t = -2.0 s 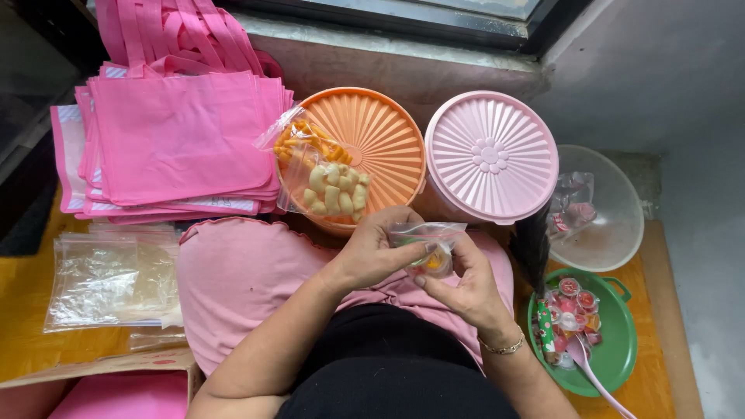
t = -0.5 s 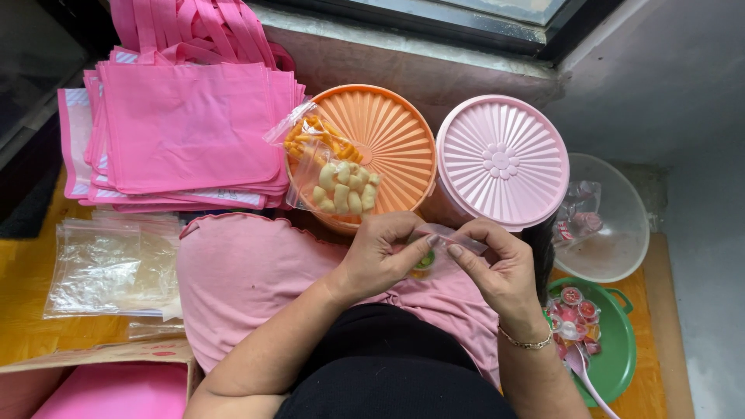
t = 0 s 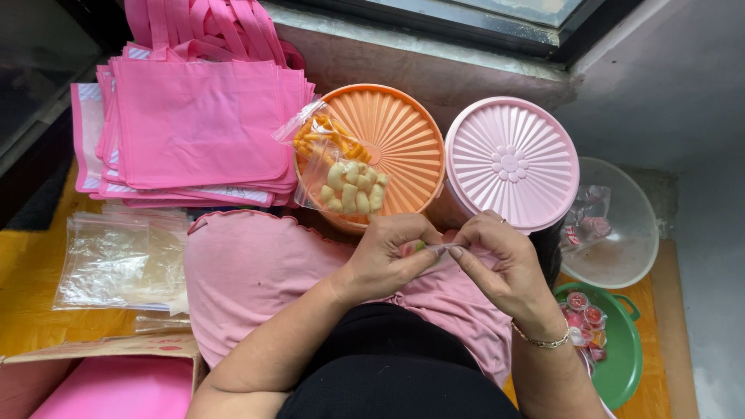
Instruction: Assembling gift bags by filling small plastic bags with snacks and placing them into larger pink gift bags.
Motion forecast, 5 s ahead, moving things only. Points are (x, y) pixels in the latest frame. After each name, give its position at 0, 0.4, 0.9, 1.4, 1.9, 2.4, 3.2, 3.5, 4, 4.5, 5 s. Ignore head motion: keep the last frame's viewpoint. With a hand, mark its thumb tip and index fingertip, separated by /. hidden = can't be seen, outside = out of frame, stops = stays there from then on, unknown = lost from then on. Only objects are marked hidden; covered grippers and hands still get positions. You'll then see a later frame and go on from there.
small clear zip bag of jelly cups: (428, 250) (433, 251) (442, 255) (441, 254) (423, 268) (429, 267) (432, 243) (418, 217) (422, 218) (421, 222) (428, 232)
left hand: (439, 247)/(445, 247) (431, 235)/(434, 230) (439, 256)/(435, 259) (439, 259)/(438, 261) (422, 262)/(405, 262) (416, 260)/(407, 262) (428, 219)/(430, 214) (407, 196)/(407, 194) (435, 235)/(414, 177) (428, 235)/(420, 194) (438, 245)/(429, 205)
right hand: (451, 248)/(453, 251) (454, 246)/(457, 251) (458, 252)/(460, 258) (445, 259)/(443, 260) (450, 249)/(452, 258) (466, 254)/(469, 263) (482, 205)/(469, 196) (437, 235)/(434, 216) (442, 230)/(443, 210) (453, 227)/(449, 195) (439, 236)/(451, 217)

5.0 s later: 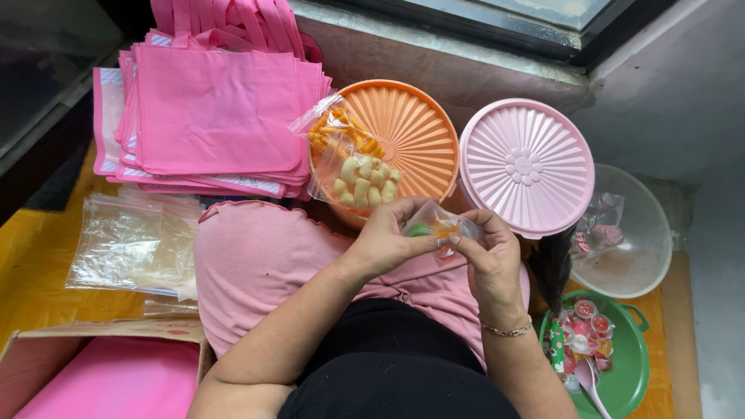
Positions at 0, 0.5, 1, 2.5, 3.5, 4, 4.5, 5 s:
small clear zip bag of jelly cups: (440, 229) (438, 237) (433, 233) (408, 188) (396, 180) stops
pink LOL gift bag: (216, 111) (216, 111) (216, 111) (216, 111) (216, 111) (224, 107) (198, 91) (184, 116)
left hand: (449, 244)/(442, 203) (436, 249)/(435, 237) (445, 245)/(435, 239) (394, 167)/(384, 158) (185, 148)/(136, 160) (171, 153)/(162, 164) (125, 132)/(152, 135) (141, 128)/(172, 132)
right hand: (450, 235)/(464, 216) (441, 249)/(446, 226) (443, 238)/(442, 227) (429, 192)/(437, 170) (374, 226)/(371, 216) (221, 202)/(207, 173) (240, 144)/(226, 124) (194, 148)/(184, 132)

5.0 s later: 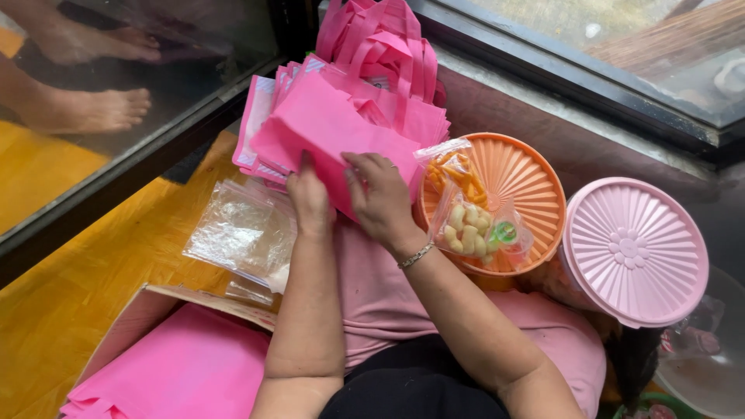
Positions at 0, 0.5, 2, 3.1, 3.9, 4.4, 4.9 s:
pink LOL gift bag: (338, 137) (297, 141) (592, 246) (599, 263) (583, 253) (591, 258) outside
brown feather duster: (633, 361) (633, 361) (681, 334) (606, 268) (646, 269) (629, 268) outside
left hand: (306, 142)/(327, 150) (290, 147)/(273, 143) (567, 242)/(560, 174) (552, 259)/(563, 208) (552, 261)/(562, 212) (608, 248)/(567, 202) (734, 260)/outside
right hand: (347, 169)/(341, 153) (341, 203)/(328, 174) (647, 393)/(653, 404) (652, 394)/(657, 353) (673, 390)/(676, 354) (639, 384)/(643, 353) outside/(740, 418)

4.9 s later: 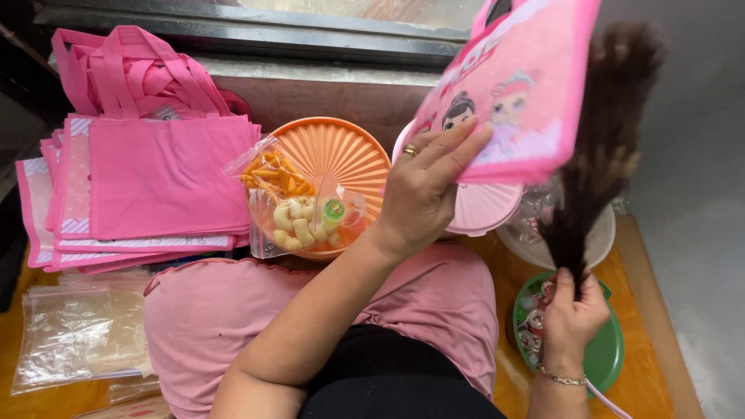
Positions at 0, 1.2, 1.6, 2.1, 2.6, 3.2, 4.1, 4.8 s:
pink LOL gift bag: (501, 99) (429, 199) (423, 203) (428, 196) (428, 196) (422, 189) (425, 185) (426, 178)
brown feather duster: (596, 169) (540, 170) (473, 177) (494, 176) (509, 181) (496, 181) (522, 177) (418, 217)
left hand: (454, 163)/(485, 133) (411, 244)/(417, 236) (407, 235)/(415, 233) (400, 237)/(412, 216) (429, 273)/(407, 214) (445, 264)/(434, 233) (416, 238)/(415, 235) (414, 246)/(409, 246)
right hand: (566, 269)/(560, 274) (562, 244)/(563, 228) (526, 259)/(516, 238) (537, 254)/(530, 234) (535, 266)/(537, 248) (535, 277)/(532, 252) (551, 266)/(553, 248) (499, 282)/(484, 259)

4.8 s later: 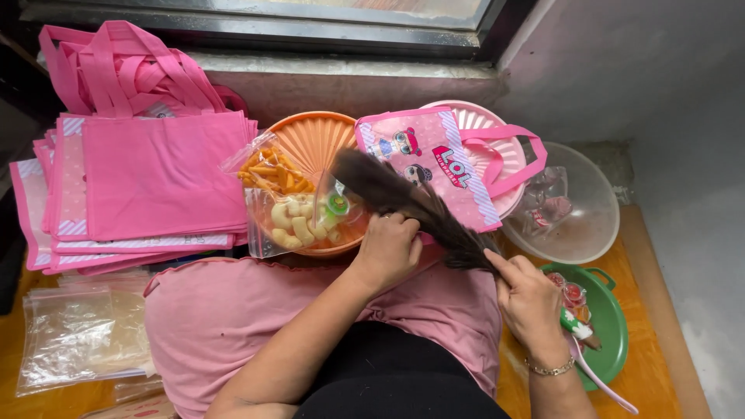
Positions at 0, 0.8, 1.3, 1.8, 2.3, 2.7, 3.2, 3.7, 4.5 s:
pink LOL gift bag: (426, 170) (433, 173) (430, 173) (427, 175) (428, 182) (435, 180) (435, 171) (437, 189) (433, 200)
brown feather duster: (419, 209) (539, 181) (574, 187) (596, 181) (489, 199) (499, 192) (563, 198) (537, 190) (459, 192)
left hand: (415, 239)/(410, 240) (424, 210)/(404, 189) (421, 210)/(413, 206) (450, 222)/(417, 223) (389, 159)/(374, 125) (376, 133)/(374, 114) (380, 124)/(389, 120) (391, 166)/(410, 121) (397, 191)/(401, 180)
right hand: (502, 274)/(487, 251) (575, 280)/(578, 273) (596, 287)/(596, 300) (604, 268)/(606, 299) (537, 283)/(541, 272) (529, 281)/(528, 282) (575, 288)/(568, 301) (558, 291)/(554, 297) (534, 295)/(522, 249)

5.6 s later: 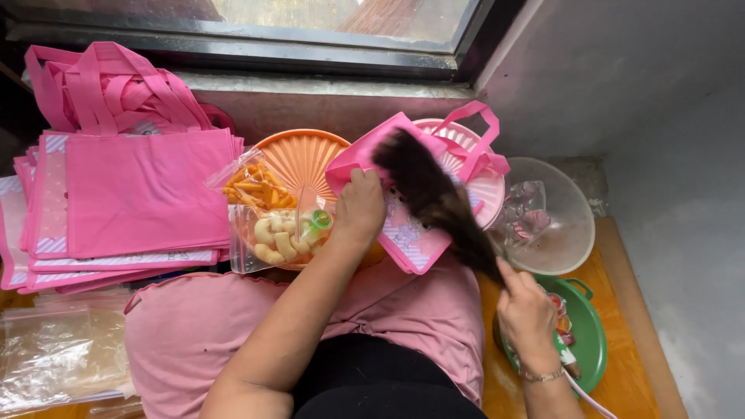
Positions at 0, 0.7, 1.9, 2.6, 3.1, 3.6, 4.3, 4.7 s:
pink LOL gift bag: (402, 196) (411, 187) (408, 131) (392, 181) (390, 182) (384, 187) (387, 183) (390, 181)
brown feather duster: (440, 207) (542, 195) (606, 188) (474, 170) (524, 179) (439, 191) (489, 184) (385, 204)
left hand: (369, 186)/(372, 185) (353, 186)/(349, 173) (434, 203)/(441, 208) (403, 252)/(417, 239) (396, 255)/(412, 238) (391, 255)/(405, 233) (377, 249)/(394, 222) (391, 261)/(392, 232)
right hand: (510, 292)/(500, 260) (566, 287)/(568, 262) (594, 301)/(582, 311) (525, 269)/(513, 238) (547, 272)/(545, 246) (500, 287)/(489, 258) (522, 273)/(519, 251) (456, 290)/(446, 263)

